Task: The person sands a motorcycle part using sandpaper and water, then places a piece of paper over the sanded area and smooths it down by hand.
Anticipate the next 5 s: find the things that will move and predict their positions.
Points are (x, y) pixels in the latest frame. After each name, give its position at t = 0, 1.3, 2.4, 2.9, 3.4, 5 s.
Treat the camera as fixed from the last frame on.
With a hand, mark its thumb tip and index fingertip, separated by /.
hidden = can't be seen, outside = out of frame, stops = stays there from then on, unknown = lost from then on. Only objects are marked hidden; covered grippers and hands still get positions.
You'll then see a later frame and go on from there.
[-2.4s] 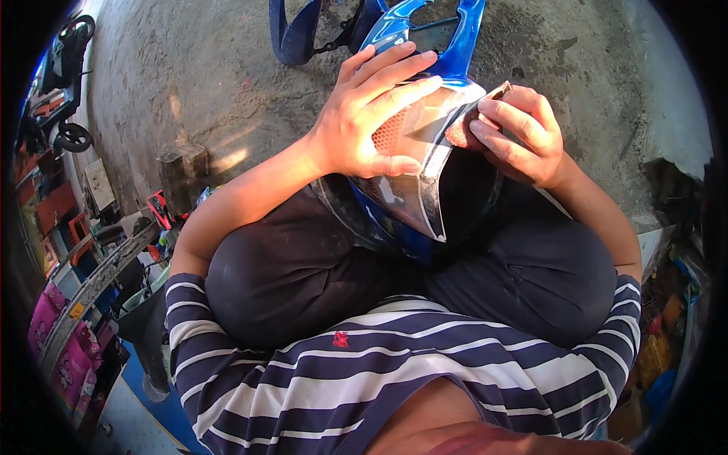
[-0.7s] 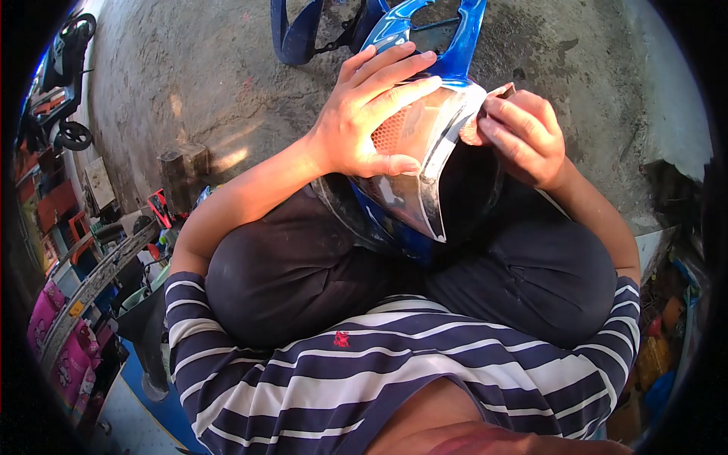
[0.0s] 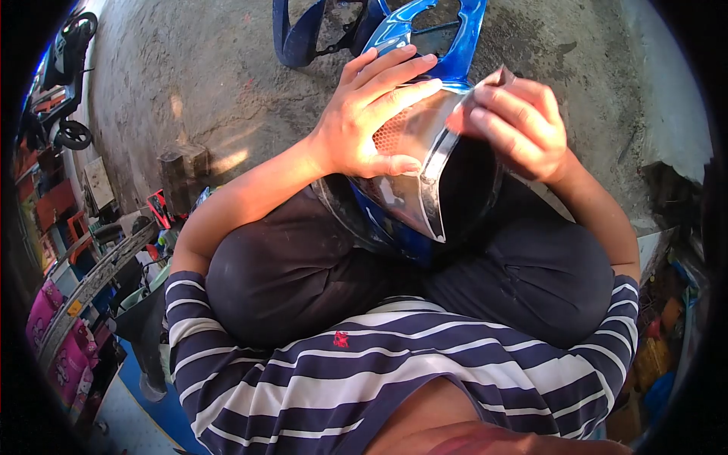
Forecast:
reddish-brown sandpaper: (464, 114) (459, 120) (455, 132) (459, 133) (454, 145) (463, 123)

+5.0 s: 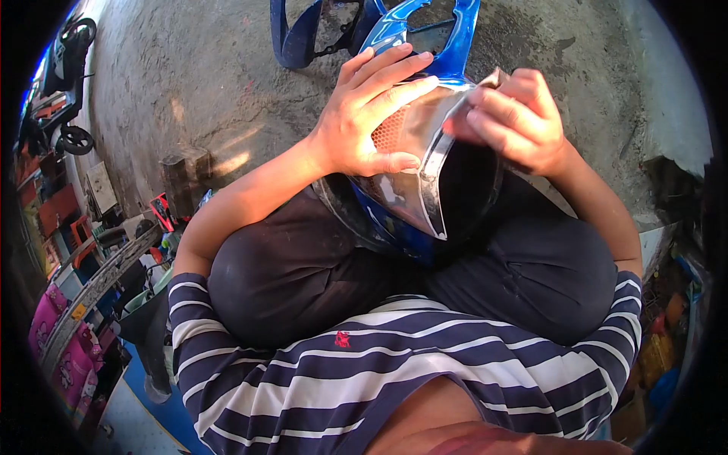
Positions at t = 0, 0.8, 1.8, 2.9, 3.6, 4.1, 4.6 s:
reddish-brown sandpaper: (461, 121) (461, 119) (455, 131) (452, 138) (445, 150) (445, 151) (449, 141)
right hand: (462, 134)/(470, 124) (468, 130)/(472, 124) (470, 135)/(469, 130) (466, 139)/(468, 134) (468, 146)/(463, 138) (463, 149)/(464, 140) (460, 144)/(465, 136)

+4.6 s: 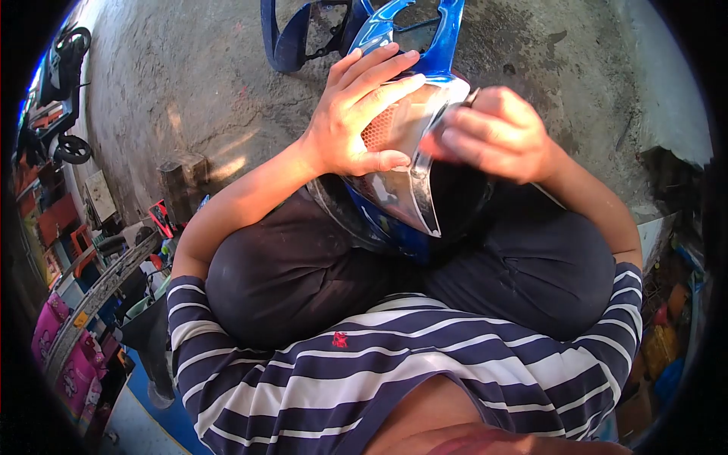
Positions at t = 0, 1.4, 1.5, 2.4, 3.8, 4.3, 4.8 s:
reddish-brown sandpaper: (438, 138) (428, 160) (446, 116) (434, 142) (434, 145) (434, 148) (439, 131)

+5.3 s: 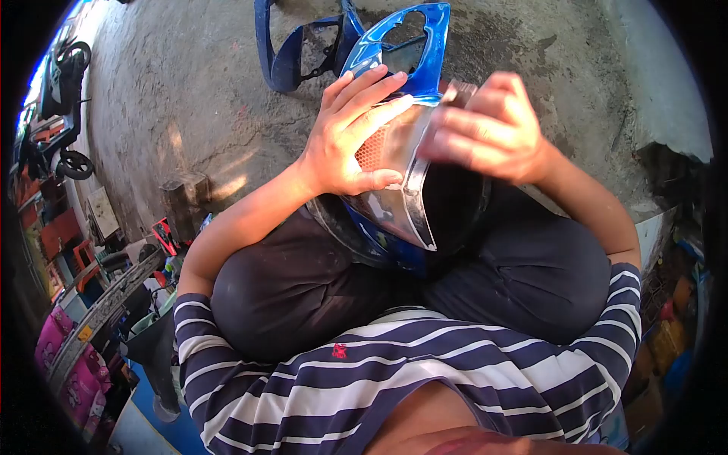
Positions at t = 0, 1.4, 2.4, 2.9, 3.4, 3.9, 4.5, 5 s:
reddish-brown sandpaper: (435, 136) (424, 164) (427, 154) (431, 144) (431, 139) (441, 119) (439, 130) (437, 128)
right hand: (447, 156)/(445, 139) (451, 167)/(438, 157) (453, 163)/(439, 150) (442, 166)/(436, 153) (453, 151)/(437, 135) (458, 131)/(447, 109) (461, 142)/(444, 126) (464, 150)/(436, 136)

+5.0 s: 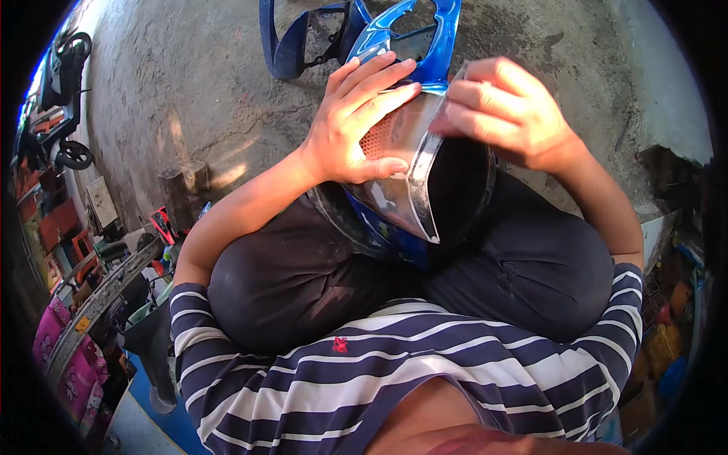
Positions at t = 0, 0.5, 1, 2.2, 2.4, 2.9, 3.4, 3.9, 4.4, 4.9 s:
reddish-brown sandpaper: (446, 116) (448, 116) (445, 121) (447, 116) (457, 98) (452, 103) (448, 114) (440, 131) (442, 129) (447, 132)
right hand: (472, 140)/(444, 124) (468, 134)/(449, 122) (467, 136)/(448, 122) (471, 138)/(449, 118) (469, 124)/(455, 106) (466, 129)/(454, 103) (472, 139)/(450, 116) (460, 144)/(451, 124) (465, 151)/(447, 132) (453, 150)/(457, 132)

